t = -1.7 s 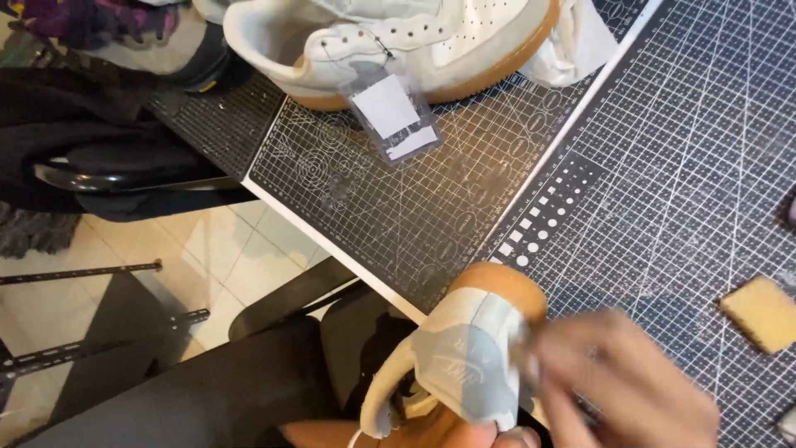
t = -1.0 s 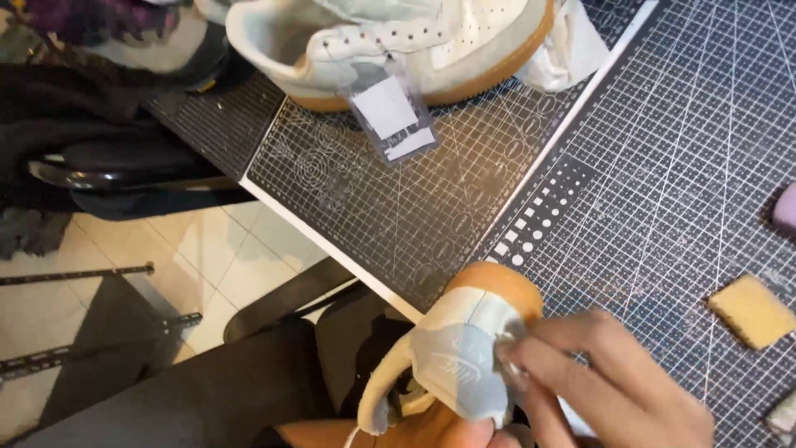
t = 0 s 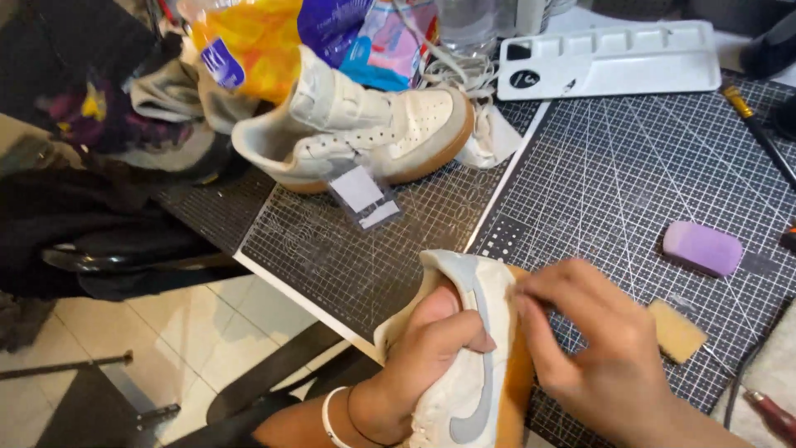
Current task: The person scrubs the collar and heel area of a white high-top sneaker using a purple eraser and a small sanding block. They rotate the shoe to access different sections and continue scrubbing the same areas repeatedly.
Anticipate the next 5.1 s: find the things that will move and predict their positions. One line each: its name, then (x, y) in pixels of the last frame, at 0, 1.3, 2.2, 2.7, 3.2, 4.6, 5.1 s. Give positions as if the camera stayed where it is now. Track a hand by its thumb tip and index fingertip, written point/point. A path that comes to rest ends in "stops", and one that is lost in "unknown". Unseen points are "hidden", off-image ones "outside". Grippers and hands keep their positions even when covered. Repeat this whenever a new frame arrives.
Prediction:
white sneaker with grey swoosh and gum sole: (470, 367) (475, 347) (476, 345) (476, 347) (482, 355) hidden hidden
small tan sanding piece: (514, 290) (511, 254) (508, 265) (507, 278) (514, 275) hidden (588, 307)
left hand: (490, 338)/(501, 297) (493, 331)/(516, 303) (497, 331)/(522, 285) (496, 337)/(522, 293) (503, 341)/(518, 319) unknown
right hand: (515, 299)/(511, 290) (521, 260)/(513, 260) (520, 270)/(514, 266) (526, 282)/(512, 276) (527, 284)/(517, 273) (577, 279)/(557, 269) (601, 306)/(588, 300)

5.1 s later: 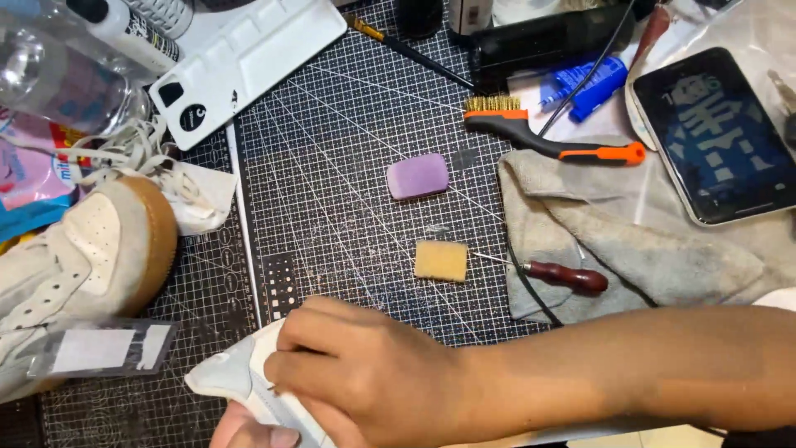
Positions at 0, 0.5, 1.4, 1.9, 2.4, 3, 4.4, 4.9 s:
white sneaker with grey swoosh and gum sole: hidden hidden outside (290, 439) (289, 433) (286, 447) (283, 430) (273, 445)
small tan sanding piece: (275, 388) (258, 381) (230, 370) (272, 327) (280, 350) (246, 337) hidden (224, 412)
right hand: (286, 377)/(276, 377) (289, 338)/(276, 345) (241, 371)/(222, 366) (283, 330)/(274, 341) (291, 347)/(279, 346) (253, 345)/(248, 335) (244, 366)/(233, 364) (236, 407)/(235, 403)

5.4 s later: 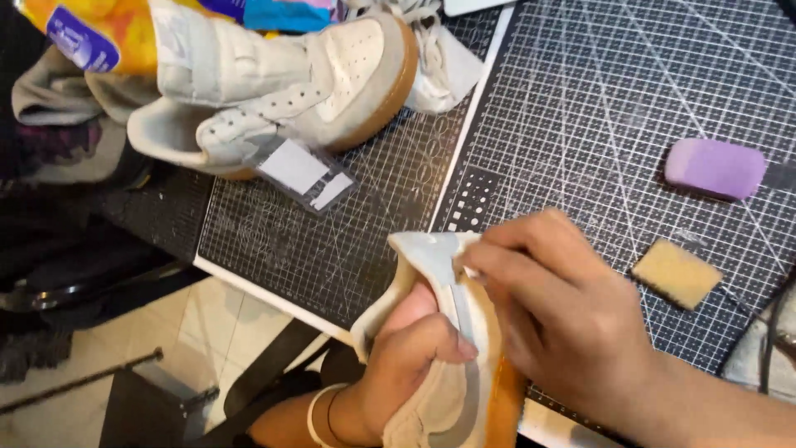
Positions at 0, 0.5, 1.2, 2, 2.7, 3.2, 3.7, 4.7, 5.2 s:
white sneaker with grey swoosh and gum sole: (450, 351) (456, 353) (448, 355) (439, 340) (422, 351) (432, 358) (393, 385) (394, 388) (406, 379)
small tan sanding piece: (463, 264) (474, 245) (475, 273) (477, 316) (445, 297) (454, 308) (441, 343) (424, 322) (430, 334)
left hand: (463, 347)/(485, 294) (473, 355)/(482, 323) (460, 347)/(475, 308) (435, 336)/(461, 295) (435, 336)/(462, 295) (422, 278)/(475, 300) (383, 286)/(461, 274) (401, 288)/(496, 302) (408, 286)/(498, 276)
right hand: (473, 274)/(466, 256) (491, 254)/(476, 243) (506, 286)/(482, 274) (503, 358)/(476, 323) (460, 294)/(455, 283) (473, 325)/(466, 308) (450, 392)/(451, 345) (439, 337)/(434, 315) (437, 352)/(440, 337)

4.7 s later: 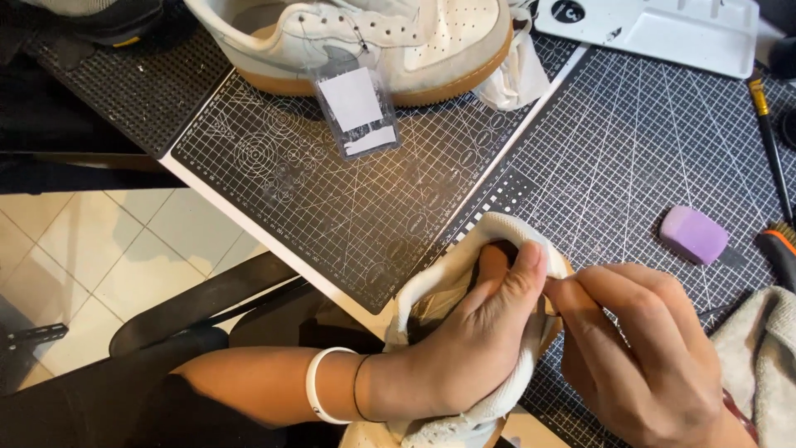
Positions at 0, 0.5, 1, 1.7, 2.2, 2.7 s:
small tan sanding piece: (550, 284) (553, 296) (549, 310) (539, 319) (542, 300) (524, 343)
left hand: (539, 246)/(587, 288) (538, 247)/(574, 269) (528, 244)/(554, 249) (502, 268)/(508, 219) (502, 266)/(511, 219) (498, 263)/(505, 250)
right hand: (567, 300)/(563, 280) (561, 313)/(561, 301) (564, 315)/(548, 306) (554, 336)/(534, 324) (556, 313)/(541, 306) (542, 356)/(513, 342)

